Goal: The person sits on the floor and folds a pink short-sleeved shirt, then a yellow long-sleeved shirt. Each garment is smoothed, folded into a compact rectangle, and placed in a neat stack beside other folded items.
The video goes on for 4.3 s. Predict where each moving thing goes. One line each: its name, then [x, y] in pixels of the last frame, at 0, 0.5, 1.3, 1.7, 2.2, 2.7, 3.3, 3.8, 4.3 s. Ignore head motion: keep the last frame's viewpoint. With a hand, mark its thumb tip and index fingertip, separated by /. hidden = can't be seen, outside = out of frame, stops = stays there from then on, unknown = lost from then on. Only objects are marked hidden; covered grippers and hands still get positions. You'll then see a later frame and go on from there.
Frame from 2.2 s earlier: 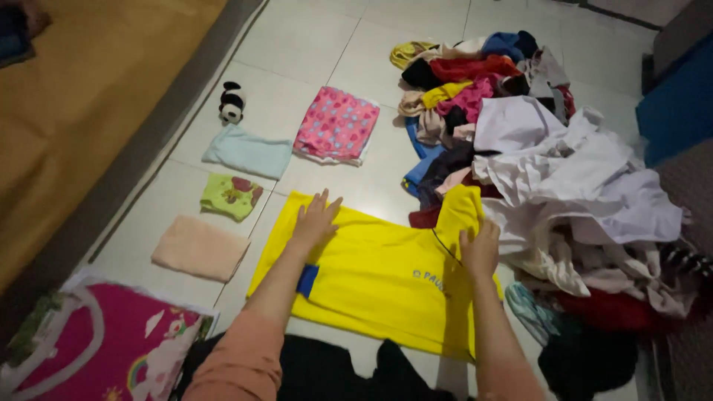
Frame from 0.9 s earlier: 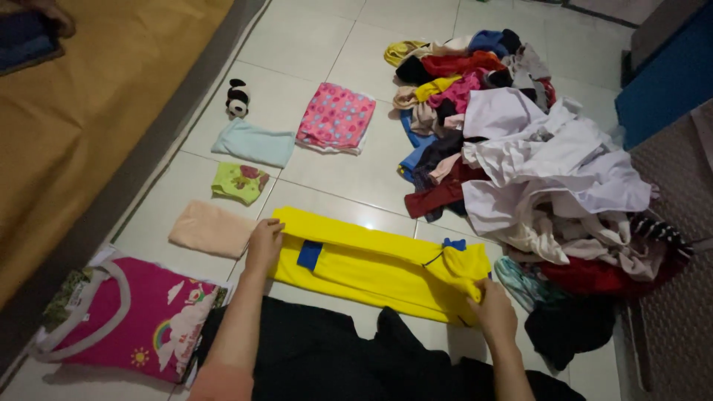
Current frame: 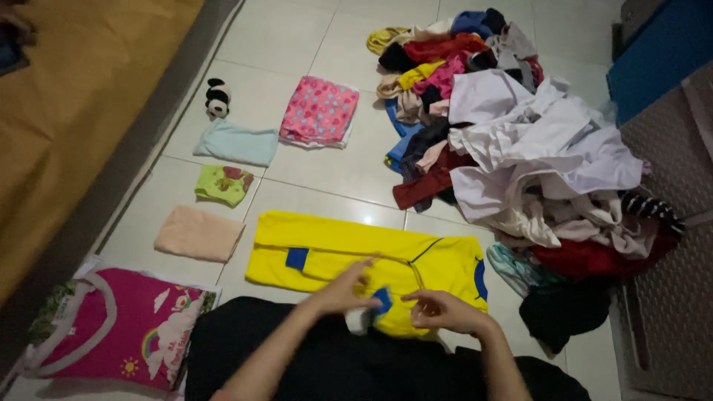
left hand: [372, 303]/[373, 261] [395, 345]/[395, 310] [327, 284]/[329, 263] [330, 294]/[337, 272] [376, 305]/[373, 293] [324, 244]/[321, 238] [309, 233]/[305, 222] [299, 235]/[306, 235] [364, 257]/[362, 231]
right hand: [419, 315]/[415, 296] [453, 286]/[448, 267] [450, 280]/[446, 272] [451, 278]/[446, 266] [447, 284]/[438, 268] [448, 267]/[451, 262] [449, 255]/[454, 240] [456, 244]/[458, 241] [392, 250]/[396, 228]

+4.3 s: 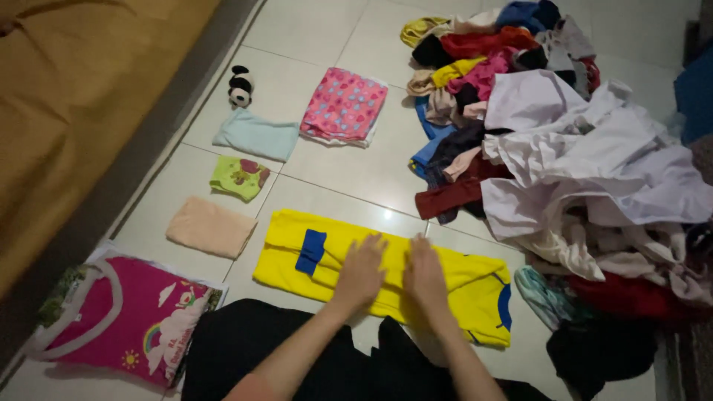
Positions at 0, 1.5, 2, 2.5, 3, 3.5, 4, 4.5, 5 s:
yellow long-sleeved shirt with blue trim: [385, 276] [377, 273] [375, 265] [393, 269] [393, 268] [389, 270] [385, 267] [391, 266] [422, 270]
left hand: [381, 269]/[381, 240] [315, 228]/[309, 220] [421, 283]/[414, 260] [367, 259]/[361, 235] [364, 259]/[357, 233] [374, 257]/[369, 229] [367, 253]/[344, 224] [347, 246]/[330, 230] [409, 282]/[409, 272]
right hand: [412, 263]/[418, 240] [348, 243]/[345, 228] [443, 254]/[420, 248] [430, 279]/[421, 268] [427, 267]/[434, 249] [389, 256]/[399, 232] [400, 256]/[421, 233] [390, 269]/[416, 247] [457, 265]/[414, 269]

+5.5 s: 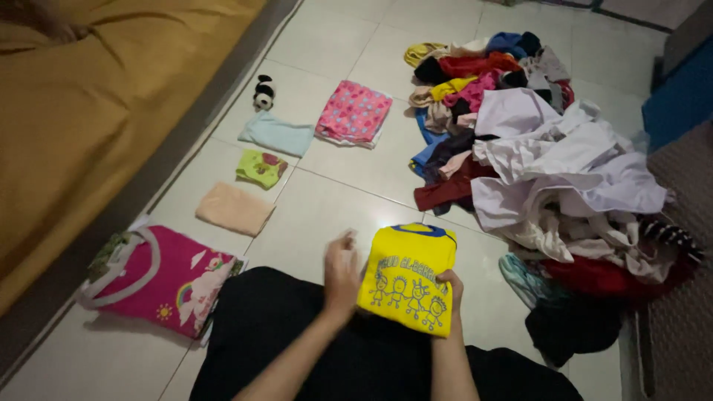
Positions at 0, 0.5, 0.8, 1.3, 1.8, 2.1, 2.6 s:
yellow long-sleeved shirt with blue trim: [410, 278] [347, 277] [244, 263] [165, 277] [164, 277] [164, 279] [137, 273]
left hand: [364, 256]/[361, 247] [310, 252]/[336, 249] [200, 268]/[229, 253] [141, 302]/[164, 286] [151, 296]/[172, 280] [156, 300]/[175, 285] [141, 277]/[102, 264]
right hand: [440, 274]/[420, 256] [377, 261]/[354, 243] [267, 241]/[262, 232] [190, 250]/[185, 239] [208, 250]/[199, 241] [215, 254]/[208, 243] [177, 259]/[159, 233]

